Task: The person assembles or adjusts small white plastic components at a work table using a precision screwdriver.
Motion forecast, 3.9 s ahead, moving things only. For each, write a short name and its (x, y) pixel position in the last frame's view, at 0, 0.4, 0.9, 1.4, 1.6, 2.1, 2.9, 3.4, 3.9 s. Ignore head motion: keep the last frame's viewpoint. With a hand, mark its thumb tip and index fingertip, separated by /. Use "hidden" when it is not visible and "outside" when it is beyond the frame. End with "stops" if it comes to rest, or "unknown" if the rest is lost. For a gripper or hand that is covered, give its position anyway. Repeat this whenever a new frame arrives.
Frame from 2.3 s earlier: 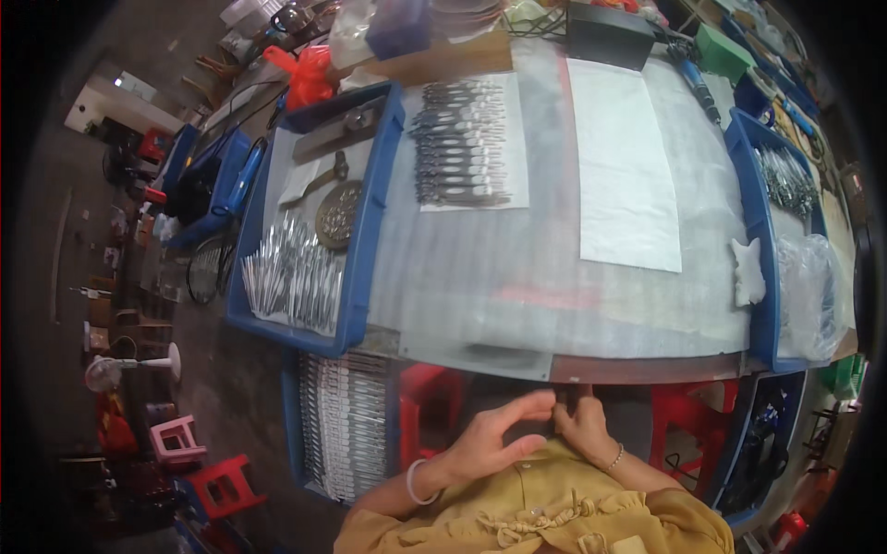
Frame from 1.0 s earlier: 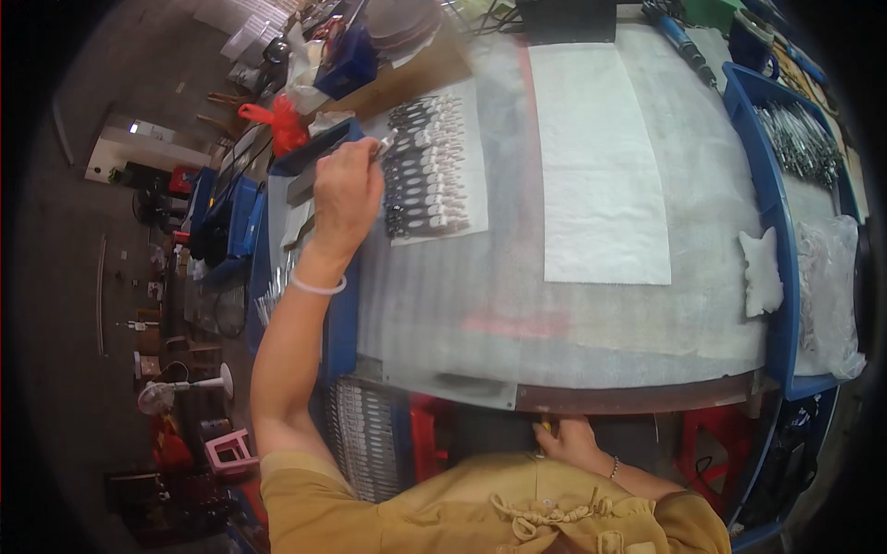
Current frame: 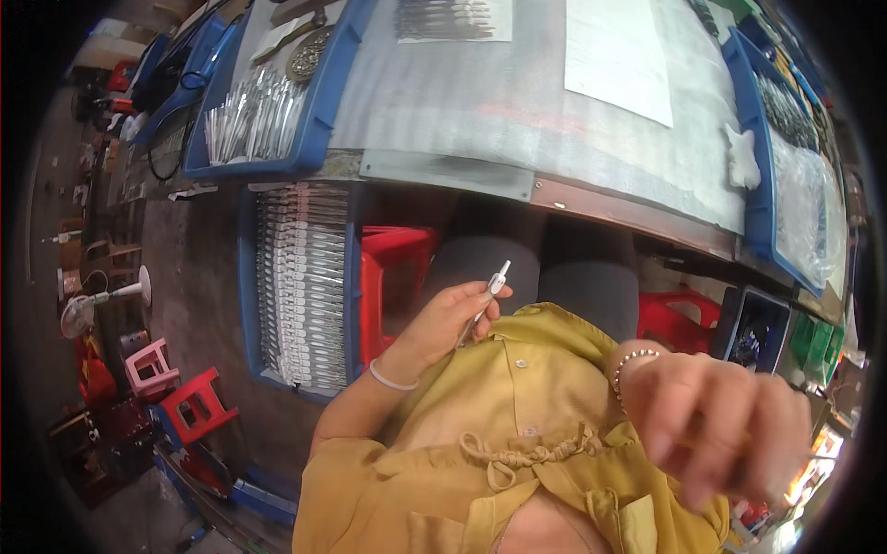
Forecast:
metal drawing compass with white head: (485, 301) (492, 301) (487, 293) (483, 283) (497, 289) (497, 293) (504, 271) stops
yellow-handled precision screwdriver: (741, 446) (715, 483) (778, 430) (555, 263) (546, 253) (542, 256) (538, 280) (535, 275) (531, 277)
left hand: (487, 296)/(507, 293) (495, 297)/(514, 295) (491, 285)/(511, 283) (486, 280)/(504, 288) (497, 290)/(511, 301) (504, 295)/(508, 315) (508, 271)/(517, 285) (506, 271)/(507, 286) (504, 273)/(495, 278)
right hand: (705, 490)/(763, 476) (753, 514)/(774, 512) (670, 390)/(671, 389) (560, 280)/(555, 266) (529, 262)/(527, 251) (520, 262)/(512, 260) (558, 306)/(538, 275) (555, 302)/(537, 273) (543, 296)/(533, 276)

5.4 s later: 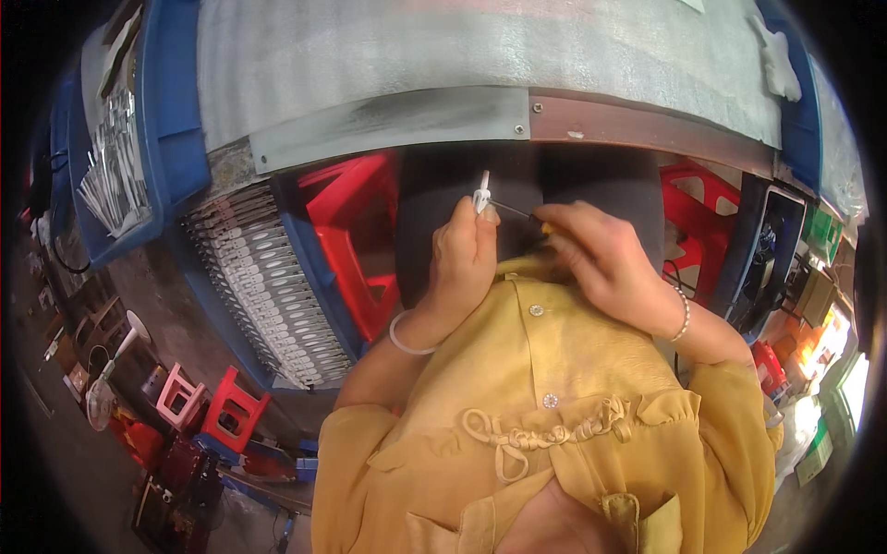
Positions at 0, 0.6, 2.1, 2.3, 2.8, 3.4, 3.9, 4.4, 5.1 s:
yellow-handled precision screwdriver: (542, 223) (529, 224) (539, 221) (536, 210) (528, 209) (542, 228) (537, 219) (531, 213) (524, 212)
left hand: (491, 208)/(491, 221) (487, 210)/(480, 216) (491, 206)/(488, 212) (484, 204)/(477, 212) (490, 206)/(480, 207) (490, 206)/(493, 218) (486, 204)/(489, 215) stops
right hand: (560, 249)/(540, 216) (547, 247)/(519, 204) (552, 240)/(534, 212) (543, 226)/(528, 195) (531, 229)/(521, 202) (564, 256)/(544, 225) (569, 246)/(538, 218) (552, 237)/(536, 212) (551, 240)/(526, 207)

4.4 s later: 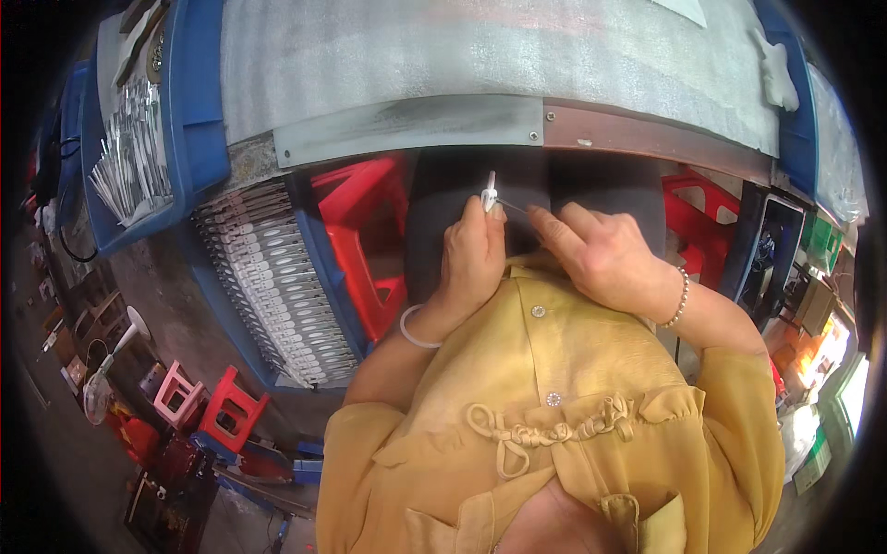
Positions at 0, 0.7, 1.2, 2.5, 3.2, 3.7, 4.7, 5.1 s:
metal drawing compass with white head: (488, 208) (490, 207) (485, 202) (492, 221) (492, 255) (491, 258) (477, 221) (499, 230)
yellow-handled precision screwdriver: (538, 216) (531, 215) (532, 206) (555, 205) (555, 205) (555, 205) (561, 197) (567, 243)
left hand: (494, 209)/(495, 217) (497, 209)/(491, 217) (494, 206)/(484, 206) (481, 229)/(480, 211) (481, 262)/(482, 237) (482, 266)/(481, 244) (489, 219)/(504, 224) (510, 230)/(522, 237)
right hand: (557, 239)/(543, 216) (556, 242)/(532, 211) (531, 214)/(521, 202) (479, 261)/(497, 278) (482, 291)/(501, 306) (482, 298)/(507, 310) (554, 211)/(565, 160) (583, 269)/(565, 231)

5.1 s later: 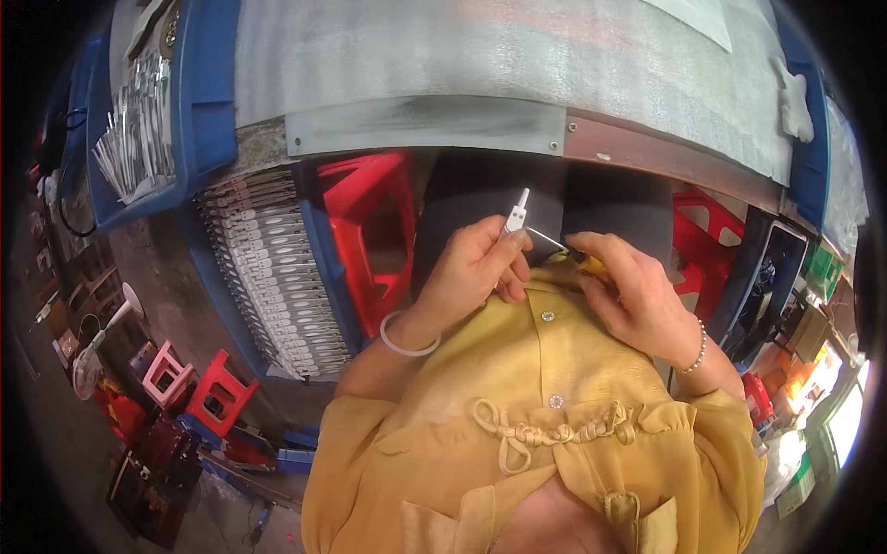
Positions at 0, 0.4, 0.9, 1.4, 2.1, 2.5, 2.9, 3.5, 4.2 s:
metal drawing compass with white head: (509, 235) (501, 227) (502, 227) (499, 218) (494, 213) (498, 217) (497, 217) (496, 212) (488, 211)
yellow-handled precision screwdriver: (579, 256) (573, 243) (565, 236) (550, 236) (556, 214) (568, 236) (566, 232) (562, 224) (545, 208)
left hand: (519, 236)/(531, 245) (518, 227)/(534, 235) (519, 226)/(532, 240) (509, 218)/(510, 221) (504, 220)/(500, 219) (510, 221)/(515, 236) (510, 219)/(515, 235) (507, 212)/(509, 218) (497, 215)/(498, 220)
right hand: (590, 283)/(576, 244) (588, 271)/(573, 233) (587, 274)/(569, 236) (564, 256)/(555, 234) (549, 233)/(538, 211) (583, 264)/(565, 232) (583, 263)/(566, 232) (559, 238)/(552, 218) (544, 226)/(540, 217)

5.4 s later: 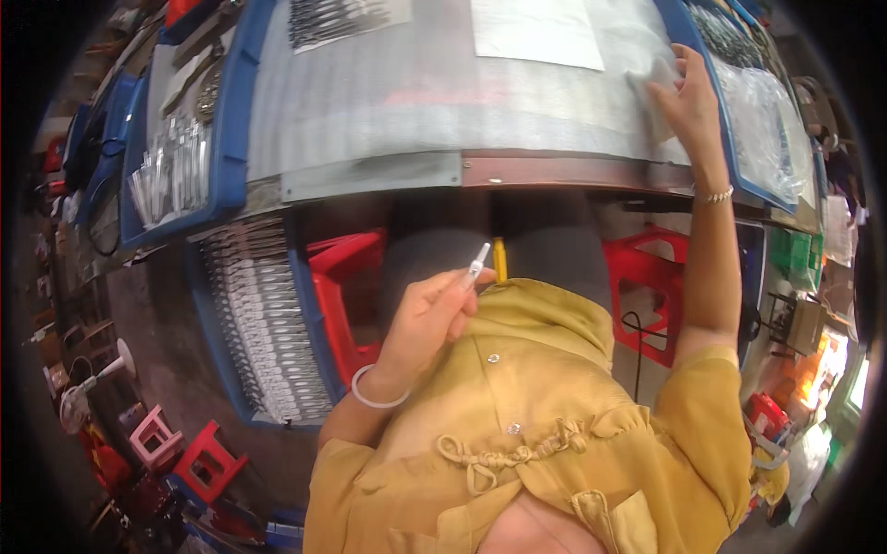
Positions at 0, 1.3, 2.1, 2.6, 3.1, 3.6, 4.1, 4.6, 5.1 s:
metal drawing compass with white head: (467, 283) (442, 279) (451, 296) (458, 291) (453, 280) (464, 295) (465, 297) (467, 301) (491, 294)
small white wiping cloth: (664, 100) (472, 271) (483, 231) (515, 234) (503, 244) (501, 240) (515, 223) (685, 96) (666, 84)
left hand: (464, 279)/(492, 278) (455, 302)/(448, 277) (433, 305)/(437, 281) (459, 301)/(454, 291) (446, 297)/(447, 271) (451, 309)/(455, 288) (463, 295)/(484, 312) (472, 304)/(496, 310) (492, 299)/(513, 309)
right hand: (655, 80)/(676, 44) (477, 284)/(462, 253) (483, 240)/(475, 205) (520, 243)/(517, 209) (504, 257)/(501, 222) (499, 234)/(495, 204) (521, 247)/(515, 216) (690, 75)/(697, 46) (535, 225)/(519, 227)

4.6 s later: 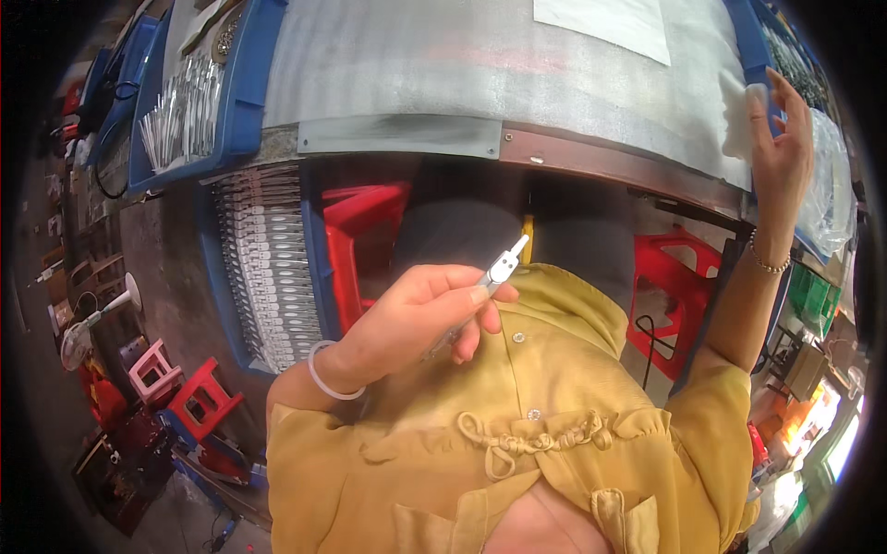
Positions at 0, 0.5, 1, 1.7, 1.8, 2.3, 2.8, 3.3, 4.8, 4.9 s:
metal drawing compass with white head: (482, 288) (509, 285) (486, 264) (344, 281) (331, 286) (261, 319) (267, 317) (266, 320) hidden hidden
yellow-handled precision screwdriver: (528, 234) (528, 234) (528, 234) hidden hidden hidden hidden hidden (509, 219) (508, 220)
small white wiping cloth: (748, 115) (735, 101) stops
left hand: (488, 294)/(511, 301) (509, 290)/(529, 302) (488, 268)/(514, 275) (379, 298)/(361, 248) (357, 308)/(334, 262) (255, 374)/(242, 368) (286, 379)/(278, 376) (287, 377)/(277, 375) outside outside
right hand: (758, 95)/(771, 69) (569, 219)/(551, 218) (549, 222)/(542, 212) (362, 307)/(331, 306) (353, 316)/(332, 315) (273, 321)/(270, 313) (265, 322)/(260, 313) (263, 320)/(256, 314) (509, 222)/(509, 195) (509, 226)/(506, 202)

